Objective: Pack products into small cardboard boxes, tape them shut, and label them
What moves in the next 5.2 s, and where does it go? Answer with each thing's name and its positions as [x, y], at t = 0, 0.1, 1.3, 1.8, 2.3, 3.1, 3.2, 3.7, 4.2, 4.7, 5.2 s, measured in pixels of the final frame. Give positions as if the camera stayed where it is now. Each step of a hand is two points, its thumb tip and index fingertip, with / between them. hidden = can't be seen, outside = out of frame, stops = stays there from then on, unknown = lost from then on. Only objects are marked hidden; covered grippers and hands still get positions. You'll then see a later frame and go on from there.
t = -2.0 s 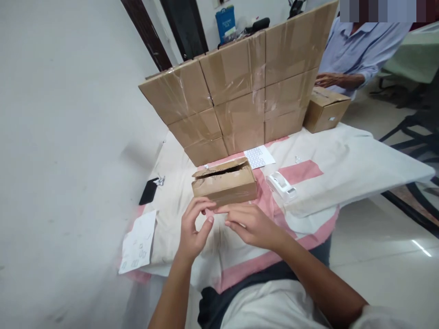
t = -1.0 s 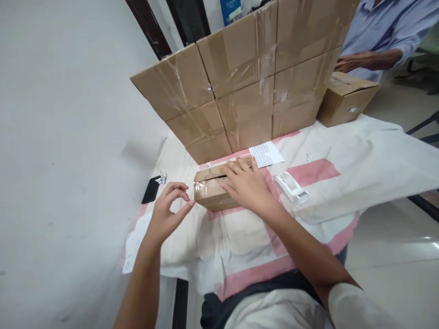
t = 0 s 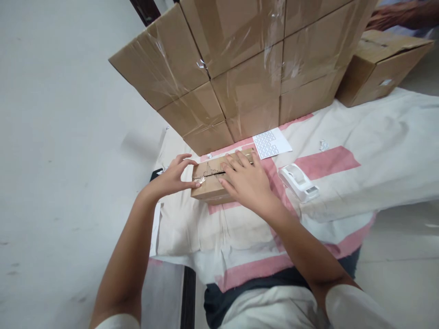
small cardboard box with torn seam: [222, 178] [222, 178] [217, 165] [208, 163] stops
strip of clear tape: [199, 177] [200, 177] [193, 159] [193, 159] hidden hidden hidden hidden hidden hidden hidden
white sheet of label stickers: [272, 143] [272, 143] [271, 144] [262, 144] [265, 141] [266, 142] [266, 142] [266, 139] [266, 137] stops
left hand: [201, 183]/[198, 169] [201, 180]/[200, 167] [195, 157]/[194, 151] [274, 161]/[279, 155] [268, 155]/[263, 145] [270, 158]/[263, 148] [271, 159]/[263, 148] [265, 159]/[265, 148] [268, 153]/[266, 147] [271, 155]/[266, 148] [268, 153]/[267, 149]
right hand: [221, 178]/[222, 166] [221, 178]/[222, 166] [277, 139]/[280, 131] [271, 139]/[273, 129] [266, 143]/[271, 125] [265, 146]/[272, 121] [265, 145]/[271, 121] [263, 145]/[270, 125] [265, 142]/[271, 124] [266, 144]/[272, 124] [265, 147]/[271, 125]

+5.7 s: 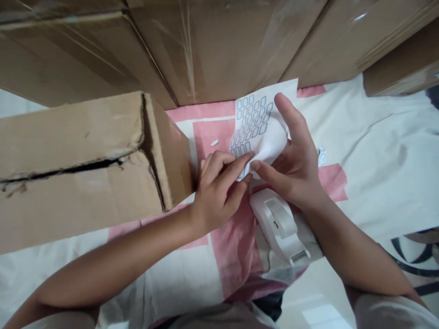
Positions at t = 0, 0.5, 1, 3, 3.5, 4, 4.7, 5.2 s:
small cardboard box with torn seam: [86, 169] [86, 169] [86, 169] [81, 162] [54, 174] [77, 189] [73, 186] [72, 186]
white sheet of label stickers: [261, 126] [268, 122] [264, 129] [219, 167] stops
small white label sticker: hidden [241, 173] [233, 164] [254, 161] [180, 194] [182, 185] [173, 185] [171, 186]
left hand: [246, 177]/[255, 155] [242, 174]/[254, 154] [234, 162]/[236, 168] [174, 222]/[137, 88] [136, 228]/[134, 137] [128, 238]/[147, 144] [128, 233]/[149, 140] [130, 233]/[149, 140]
right hand: [253, 170]/[278, 97] [248, 170]/[278, 97] [269, 152]/[263, 113] [265, 166]/[253, 163] [188, 203]/[175, 186] [193, 194]/[178, 180] [183, 197]/[166, 192] [183, 198]/[168, 203]

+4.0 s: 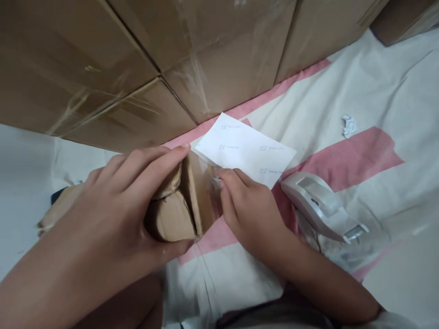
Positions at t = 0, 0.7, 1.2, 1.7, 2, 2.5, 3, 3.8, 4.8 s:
small cardboard box with torn seam: [147, 201] [148, 199] [149, 199] [148, 200] [149, 200] [114, 215] [118, 230] [126, 228] [390, 103]
small white label sticker: [217, 183] [211, 183] [210, 183] [211, 186] [211, 185] [205, 214] hidden hidden hidden
left hand: [189, 227]/[191, 149] [188, 222]/[191, 148] [190, 222]/[190, 148] [188, 223]/[194, 147] [189, 223]/[194, 148] [189, 230]/[187, 153] [184, 250]/[183, 159] [186, 245]/[183, 161] unknown
right hand: [228, 188]/[213, 180] [220, 191]/[207, 190] [221, 191]/[211, 197] [220, 194]/[211, 197] [220, 194]/[211, 196] [208, 215]/[195, 170] [209, 209]/[205, 195] [211, 205]/[212, 207] unknown

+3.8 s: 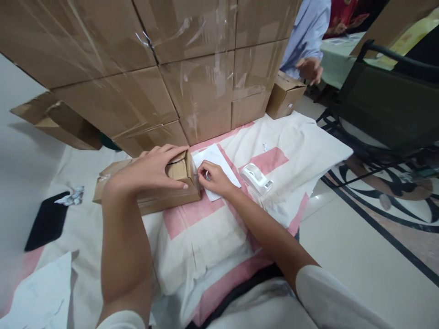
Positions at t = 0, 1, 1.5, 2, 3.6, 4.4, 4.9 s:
small cardboard box with torn seam: [151, 183] [249, 126] [289, 101] [280, 97] stops
white sheet of label stickers: [216, 169] [216, 169] [215, 184] [216, 183] [218, 169] stops
small brown cardboard box with flaps: [63, 122] [63, 122] [63, 122] [63, 122] [63, 122] [62, 114] [70, 131]
green bottle: [110, 143] [110, 143] [110, 143] [110, 143] [110, 143] [103, 123] [108, 132]
left hand: [188, 184]/[188, 149] [198, 156]/[187, 117] [215, 167]/[214, 158] [213, 168]/[215, 158] [129, 145]/[118, 142] [84, 129]/[37, 130] [94, 152]/[39, 150]
right hand: [199, 176]/[200, 177] [265, 160]/[312, 121] [284, 118]/[320, 101] [273, 115]/[298, 99] unknown

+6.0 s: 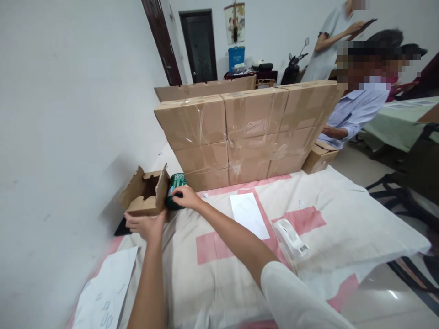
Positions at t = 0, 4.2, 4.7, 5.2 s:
small brown cardboard box with flaps: [147, 194] [226, 275] [223, 260] [225, 261]
green bottle: [176, 190] [227, 264] [221, 257] [225, 259]
right hand: [174, 198]/[171, 197] [243, 259]/[242, 249] [241, 255]/[230, 236] [248, 262]/[231, 243]

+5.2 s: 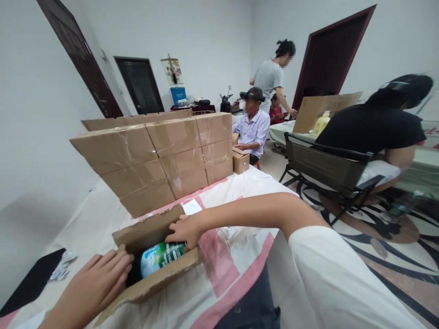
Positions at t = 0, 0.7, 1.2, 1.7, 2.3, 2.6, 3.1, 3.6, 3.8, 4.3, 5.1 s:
small brown cardboard box with flaps: [155, 256] [162, 261] [157, 260] [165, 258] [164, 256] stops
left hand: [127, 272]/[132, 266] [131, 267]/[139, 257] [129, 256]/[124, 236] [146, 267]/[149, 250] [165, 265]/[162, 242] [166, 265]/[162, 242] [166, 265]/[162, 242] stops
right hand: [183, 252]/[169, 244] [173, 250]/[165, 233] [189, 262]/[188, 222] [187, 239]/[188, 218] [189, 239]/[185, 225] [189, 239]/[185, 226] [189, 239]/[185, 226] [189, 240]/[185, 226] [188, 239]/[184, 226] [233, 215]/[233, 219] [223, 223]/[229, 223]

